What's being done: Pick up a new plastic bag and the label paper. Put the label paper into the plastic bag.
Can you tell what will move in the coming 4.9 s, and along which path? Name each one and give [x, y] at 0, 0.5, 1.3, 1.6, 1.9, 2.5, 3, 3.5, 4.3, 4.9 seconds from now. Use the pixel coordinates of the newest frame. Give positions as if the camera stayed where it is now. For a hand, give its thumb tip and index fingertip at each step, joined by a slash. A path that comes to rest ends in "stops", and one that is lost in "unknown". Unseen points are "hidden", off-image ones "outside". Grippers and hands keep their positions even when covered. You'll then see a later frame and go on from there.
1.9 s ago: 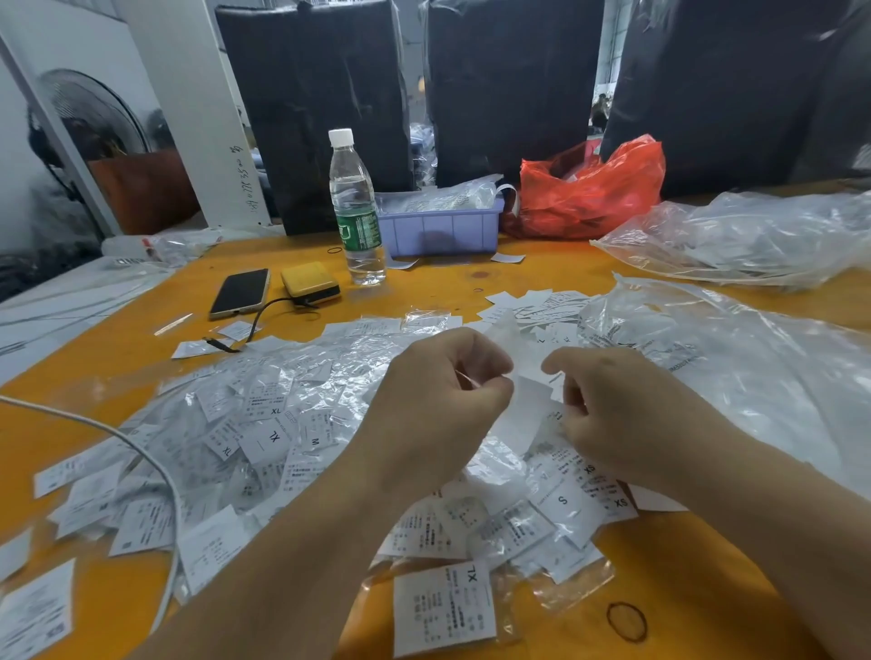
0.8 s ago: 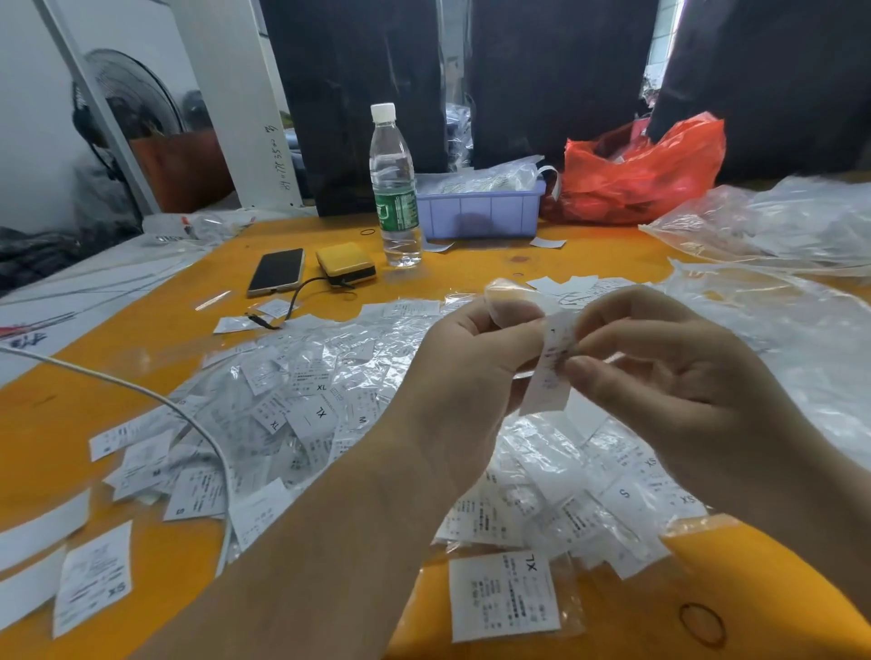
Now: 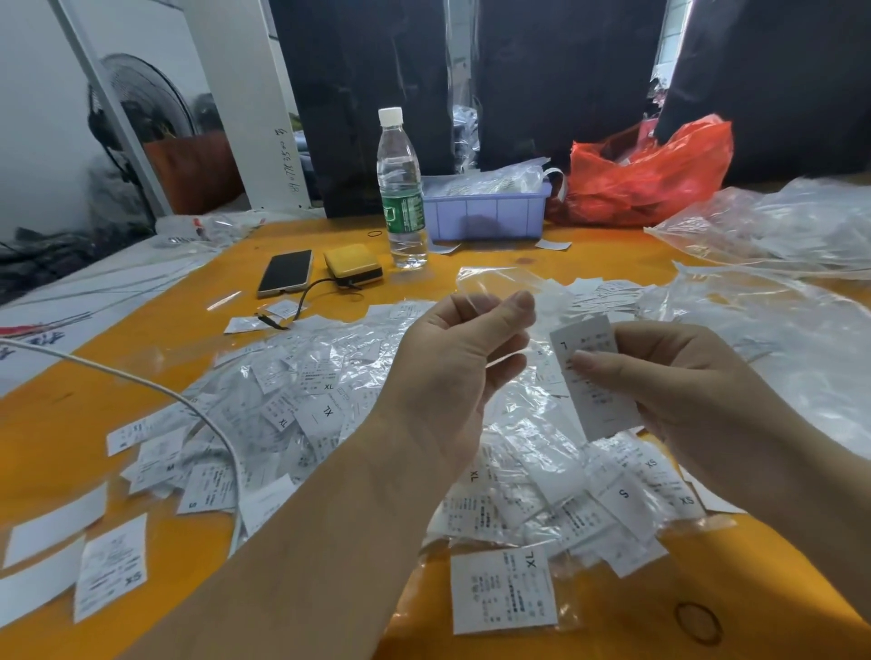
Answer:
white size L paper label: [596, 377] [594, 382] [604, 374] [614, 364] [612, 364] [601, 375] [600, 371] [615, 359] [618, 362] [609, 389]
small clear plastic bag: [501, 297] [520, 301] [516, 274] [523, 278] [520, 274] [534, 285] [509, 279] [528, 284] [530, 301] [563, 295]
left hand: [539, 303]/[509, 306] [561, 323]/[530, 317] [559, 307]/[530, 285] [564, 311]/[537, 287] [558, 304]/[534, 284] [569, 311]/[547, 296] [544, 290]/[525, 284] [564, 303]/[548, 298] [580, 322]/[564, 305] [590, 330]/[577, 302]
right hand: [588, 371]/[550, 362] [570, 364]/[553, 355] [600, 369]/[558, 367] [578, 353]/[565, 350] [588, 349]/[566, 348] [586, 365]/[549, 358] [590, 360]/[555, 359] [603, 347]/[570, 336] [586, 342]/[575, 351] [587, 367]/[552, 368]

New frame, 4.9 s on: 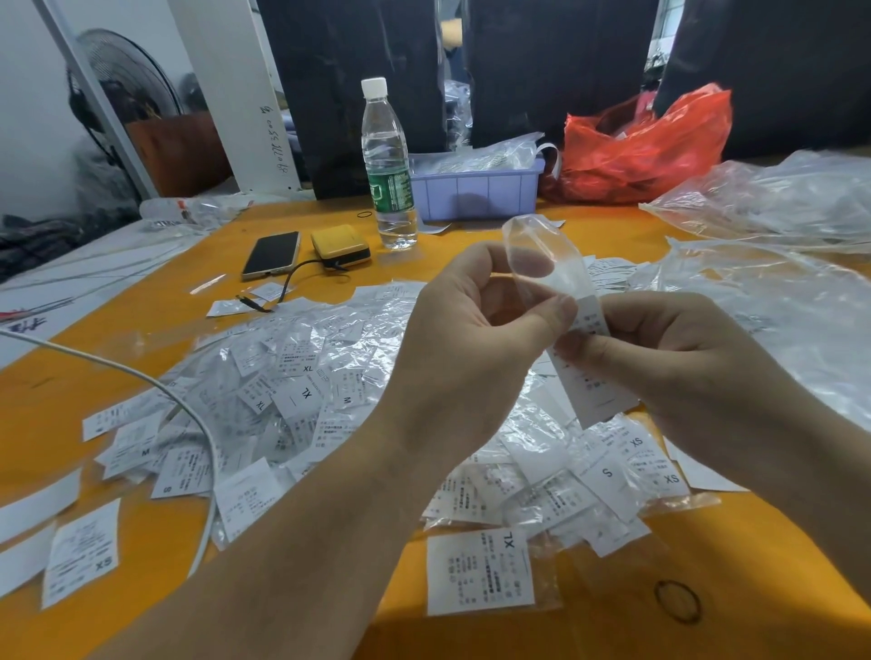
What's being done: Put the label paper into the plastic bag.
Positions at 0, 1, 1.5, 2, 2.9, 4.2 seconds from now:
white size L paper label: [591, 363] [619, 351] [596, 370] [584, 349] [522, 319] [442, 321]
small clear plastic bag: [544, 265] [530, 296] [546, 320] [551, 327] [530, 318] [456, 299]
left hand: [573, 302]/[559, 272] [584, 343]/[561, 263] [570, 309]/[556, 287] [578, 305]/[561, 289] [550, 314]/[534, 283] [611, 379]/[585, 354]
right hand: [568, 341]/[533, 342] [579, 332]/[565, 352] [561, 354]/[576, 377] [570, 365]/[572, 380] [575, 335]/[578, 355] [564, 342]/[587, 372]

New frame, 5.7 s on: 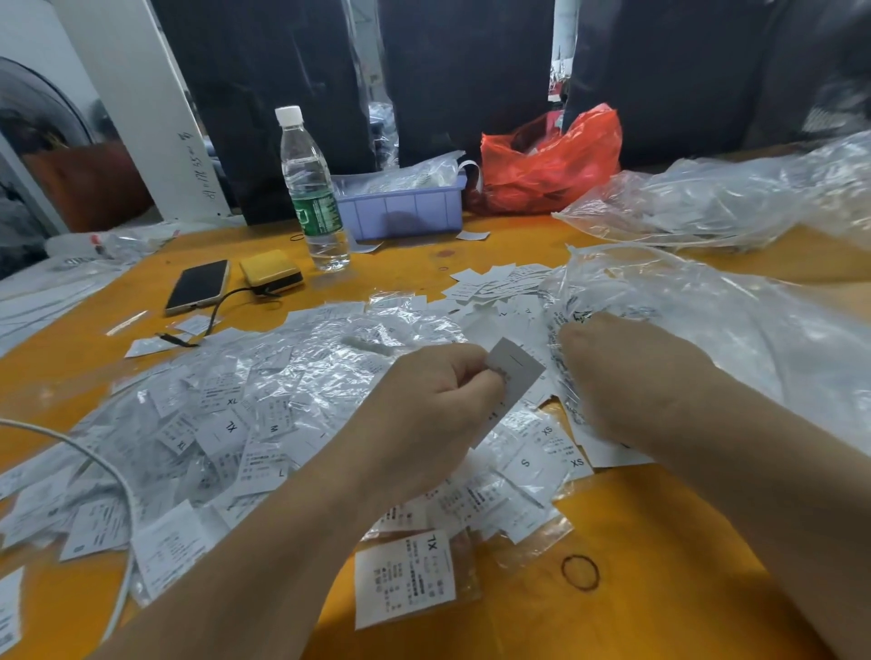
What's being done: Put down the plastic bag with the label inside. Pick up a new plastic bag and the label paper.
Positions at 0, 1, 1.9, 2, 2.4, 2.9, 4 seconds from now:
white size L paper label: [505, 382] [463, 372] [458, 356] [455, 362] [434, 345] [467, 318] [432, 288]
small clear plastic bag: hidden [495, 340] [483, 328] [488, 323] [484, 329] [520, 303] [517, 309]
left hand: [498, 374]/[500, 396] [469, 328]/[493, 368] [472, 327]/[469, 348] [481, 324]/[476, 343] [488, 338]/[478, 354] [468, 332]/[445, 269] [450, 314]/[452, 297]
right hand: [592, 376]/[575, 363] [516, 333]/[517, 284] [496, 321]/[508, 334] [486, 330]/[518, 340] [488, 338]/[483, 341] [512, 292]/[530, 306] [495, 312]/[502, 331]

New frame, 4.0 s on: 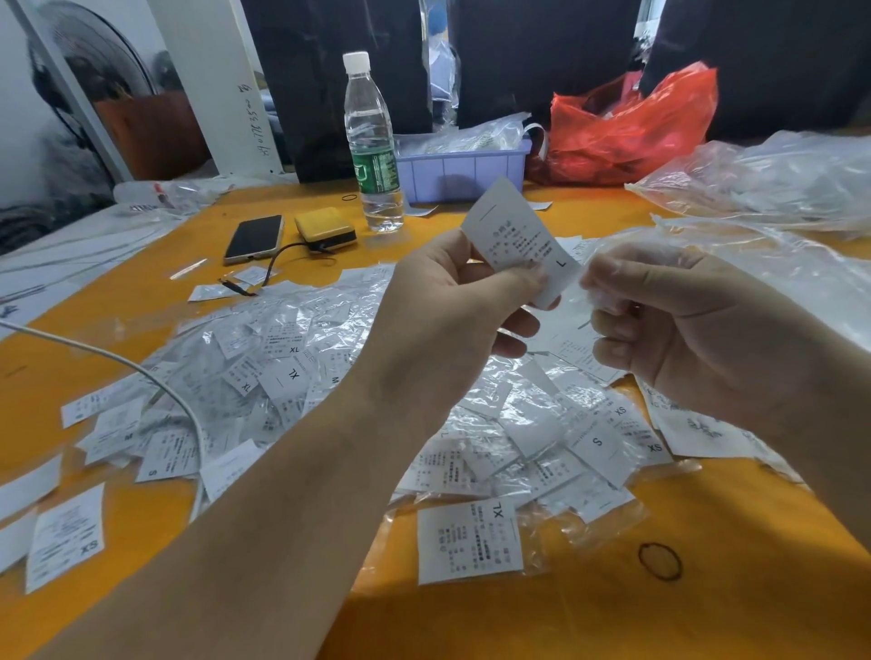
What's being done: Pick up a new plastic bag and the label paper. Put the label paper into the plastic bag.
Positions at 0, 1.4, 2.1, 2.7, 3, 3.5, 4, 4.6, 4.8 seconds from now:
white size L paper label: [521, 244] [521, 246] [518, 242] [539, 251] [532, 251] [514, 244] [493, 230] [508, 232] [516, 235]
small clear plastic bag: [619, 272] [613, 267] [621, 272] [613, 278] [607, 273] [610, 290] [598, 286] [598, 290] [593, 294]
left hand: [537, 274]/[542, 255] [536, 273]/[543, 250] [533, 265]/[532, 244] [546, 277]/[547, 262] [550, 280]/[552, 252] [540, 284]/[533, 264] [521, 270]/[523, 253] [539, 275]/[536, 255] [543, 279]/[543, 257]
right hand: [593, 274]/[598, 296] [592, 274]/[602, 289] [595, 268]/[614, 296] [589, 284]/[612, 303] [592, 298]/[582, 287] [587, 290]/[579, 303] [594, 278]/[591, 306] [591, 290]/[591, 309] [585, 303]/[580, 318]

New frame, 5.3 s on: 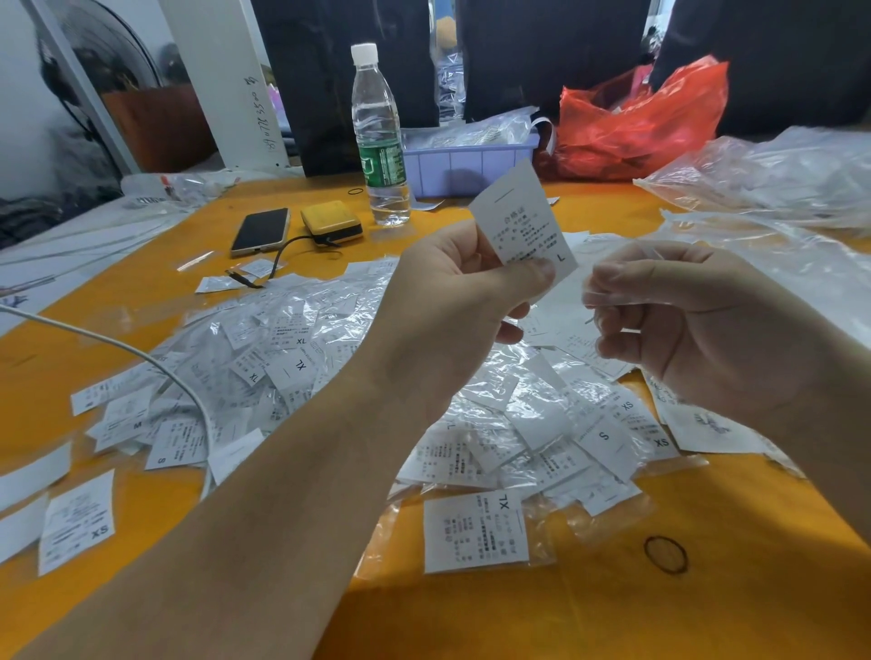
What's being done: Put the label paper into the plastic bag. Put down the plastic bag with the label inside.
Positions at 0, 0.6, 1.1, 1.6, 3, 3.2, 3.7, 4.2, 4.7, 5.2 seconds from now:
white size L paper label: [523, 230] [533, 239] [515, 231] [519, 232] [504, 221] [512, 230] [476, 246] [501, 248] [506, 253] [476, 208]
small clear plastic bag: [612, 283] [616, 280] [613, 281] [612, 286] [615, 280] [614, 280] [598, 299] [584, 306] [583, 316] [592, 307]
left hand: [548, 270]/[552, 250] [555, 280]/[562, 260] [539, 269]/[540, 251] [543, 270]/[547, 249] [527, 261]/[530, 240] [542, 273]/[538, 250] [500, 273]/[520, 245] [561, 285]/[557, 315] [585, 312]/[558, 321] [509, 254]/[539, 248]
right hand: [599, 281]/[598, 293] [604, 273]/[605, 281] [599, 285]/[595, 286] [597, 298]/[596, 287] [596, 289]/[602, 295] [593, 290]/[602, 295] [593, 317]/[613, 311] [565, 314]/[555, 301] [580, 311]/[559, 328] [589, 300]/[568, 312]

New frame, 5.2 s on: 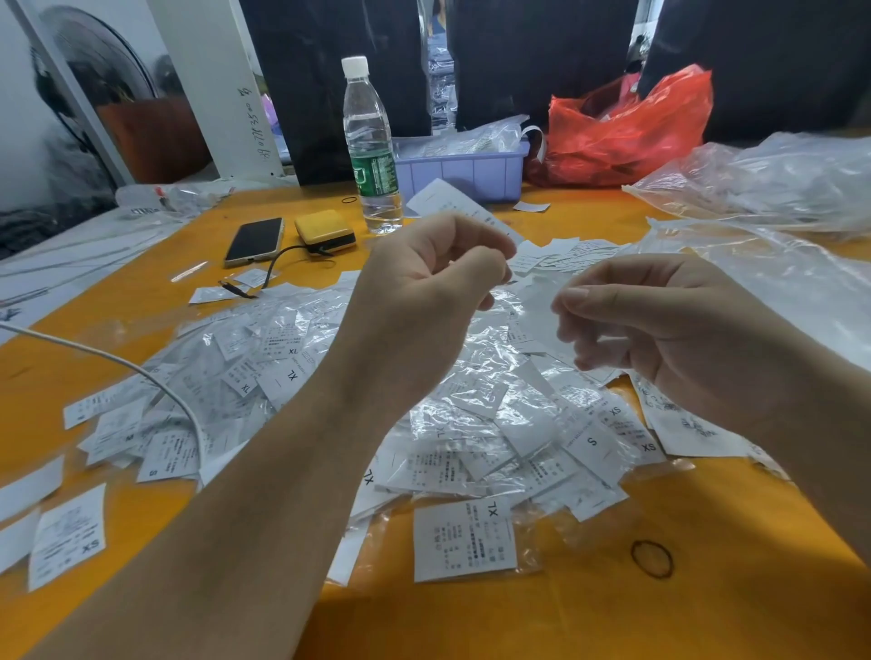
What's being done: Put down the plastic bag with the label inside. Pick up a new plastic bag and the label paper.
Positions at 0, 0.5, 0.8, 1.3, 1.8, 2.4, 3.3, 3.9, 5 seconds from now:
white size L paper label: [460, 220] [487, 247] [499, 247] [512, 251] [522, 270] [493, 262] [505, 258] [498, 252] [518, 270]
small clear plastic bag: [576, 316] [584, 313] [588, 312] [589, 329] [596, 333] [599, 320] [599, 323] [589, 326] [594, 332]
left hand: [493, 264]/[522, 258] [497, 285]/[538, 285] [498, 289]/[536, 290] [505, 297]/[547, 300] [537, 281]/[510, 199] [507, 282]/[510, 269] [521, 281]/[522, 261] [516, 273]/[514, 256] [536, 303]/[540, 285]
right hand: [572, 309]/[552, 320] [577, 297]/[562, 307] [584, 298]/[564, 307] [574, 310]/[565, 327] [570, 316]/[564, 328] [582, 295]/[583, 321] [583, 306]/[588, 329] [578, 312]/[575, 334] [576, 316]/[571, 333]

